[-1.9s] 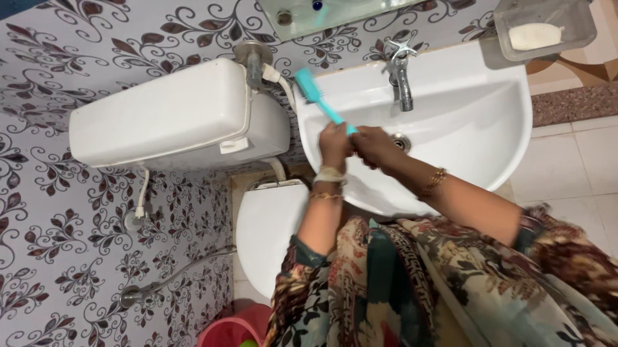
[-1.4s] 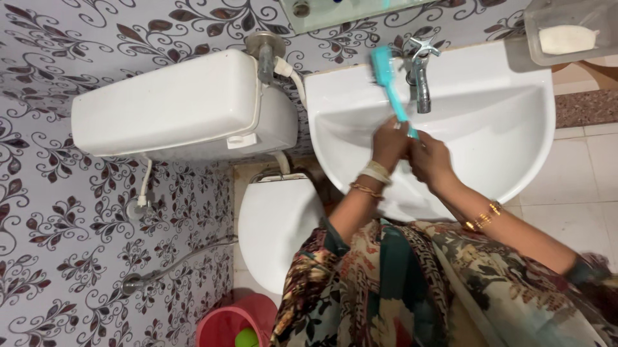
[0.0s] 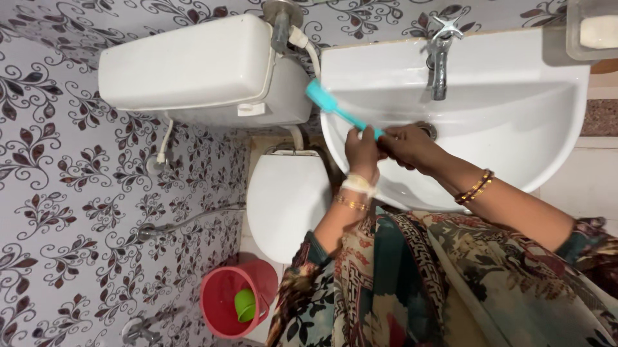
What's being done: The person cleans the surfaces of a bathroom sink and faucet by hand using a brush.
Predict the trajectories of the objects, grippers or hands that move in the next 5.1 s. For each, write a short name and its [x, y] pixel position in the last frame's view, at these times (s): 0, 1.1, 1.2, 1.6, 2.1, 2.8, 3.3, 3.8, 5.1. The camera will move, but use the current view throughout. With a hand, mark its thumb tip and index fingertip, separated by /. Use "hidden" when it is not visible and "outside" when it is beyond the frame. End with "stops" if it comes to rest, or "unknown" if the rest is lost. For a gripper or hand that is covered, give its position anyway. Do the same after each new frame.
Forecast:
turquoise scrub brush: [343, 114] [366, 94] [393, 87] [353, 111] [392, 110] [405, 99] [414, 102] [424, 121] [501, 104]
left hand: [369, 127]/[371, 128] [393, 105]/[395, 112] [411, 109]/[414, 110] [376, 117]/[378, 117] [401, 134]/[408, 134] [411, 123]/[417, 129] [416, 120]/[419, 130] [426, 138]/[434, 145] [507, 122]/[502, 135]
right hand: [380, 135]/[377, 147] [405, 116]/[398, 127] [422, 123]/[413, 128] [390, 122]/[394, 136] [408, 147]/[405, 146] [412, 139]/[405, 149] [410, 151]/[404, 147] [430, 167]/[431, 147] [527, 143]/[515, 160]

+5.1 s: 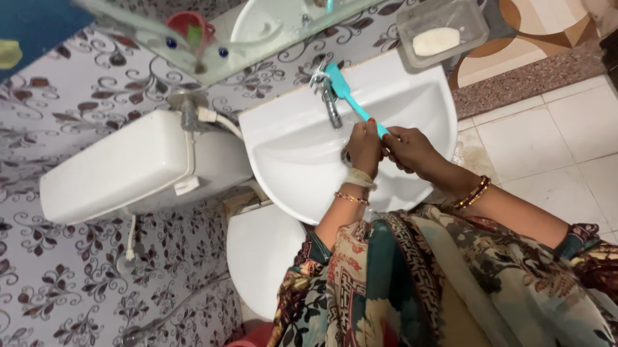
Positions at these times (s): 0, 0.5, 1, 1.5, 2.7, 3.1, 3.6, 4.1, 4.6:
turquoise scrub brush: [357, 107] [374, 97] [401, 91] [416, 83] [456, 109] [379, 123] [386, 126] [409, 115] [395, 103]
left hand: [373, 118]/[377, 129] [388, 110]/[393, 122] [413, 104]/[412, 113] [431, 106]/[429, 109] [471, 126]/[472, 135] [397, 145]/[399, 148] [405, 149]/[401, 147] [416, 142]/[415, 144] [411, 123]/[406, 127]
right hand: [384, 131]/[384, 148] [408, 125]/[401, 122] [419, 126]/[412, 122] [438, 122]/[426, 121] [473, 143]/[463, 154] [410, 157]/[399, 157] [414, 166]/[402, 170] [418, 159]/[410, 163] [418, 138]/[407, 146]

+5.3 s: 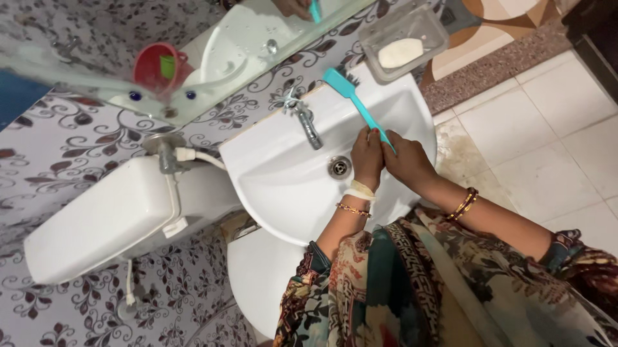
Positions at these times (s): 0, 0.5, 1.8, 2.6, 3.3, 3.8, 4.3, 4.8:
turquoise scrub brush: [361, 109] [395, 92] [428, 141] [374, 129] [322, 124] [319, 125] [311, 125] [312, 171]
left hand: [375, 131]/[379, 130] [415, 112]/[422, 117] [447, 168]/[437, 166] [393, 152]/[389, 154] [345, 138]/[351, 147] [342, 144]/[342, 145] [338, 149]/[339, 152] [329, 185]/[327, 193]
right hand: [386, 141]/[386, 131] [427, 130]/[423, 129] [450, 185]/[443, 177] [400, 169]/[390, 173] [355, 150]/[352, 159] [351, 156]/[345, 160] [345, 162]/[338, 165] [332, 203]/[325, 212]

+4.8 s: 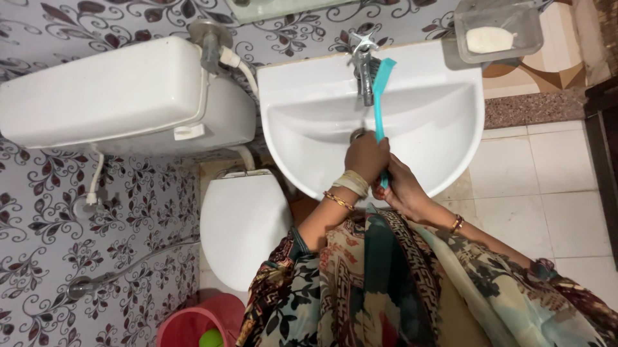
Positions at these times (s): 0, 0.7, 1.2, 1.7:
turquoise scrub brush: [379, 116] [348, 99] [327, 79] [352, 89]
left hand: [388, 137]/[379, 145] [357, 125]/[359, 133] [343, 105]/[347, 116] [361, 111]/[360, 122]
right hand: [389, 155]/[377, 161] [359, 141]/[348, 140] [347, 117]/[341, 126] [364, 127]/[354, 130]

